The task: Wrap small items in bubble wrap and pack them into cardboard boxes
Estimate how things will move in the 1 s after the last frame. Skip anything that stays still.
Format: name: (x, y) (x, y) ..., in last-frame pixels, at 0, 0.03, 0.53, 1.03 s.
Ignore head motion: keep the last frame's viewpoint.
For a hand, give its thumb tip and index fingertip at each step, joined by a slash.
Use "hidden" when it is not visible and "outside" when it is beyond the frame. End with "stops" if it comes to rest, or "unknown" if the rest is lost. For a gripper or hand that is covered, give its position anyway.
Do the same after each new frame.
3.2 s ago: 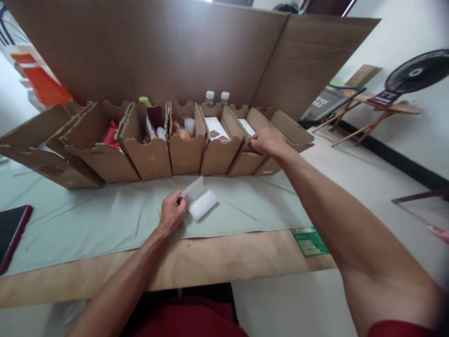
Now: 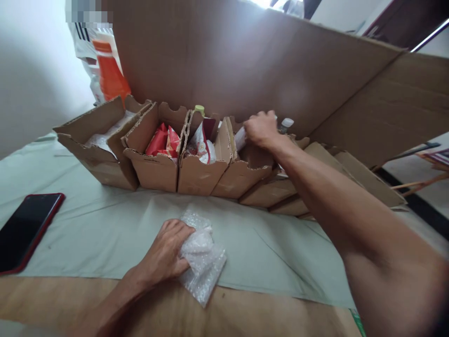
curled bubble wrap piece: (241, 139) (245, 132) (189, 259) (192, 251)
left hand: (189, 248)/(195, 237) (190, 247)/(195, 236) (177, 260)/(192, 247) (178, 255)/(187, 230)
right hand: (238, 131)/(246, 133) (245, 129)/(251, 131) (211, 181)/(210, 183) unknown

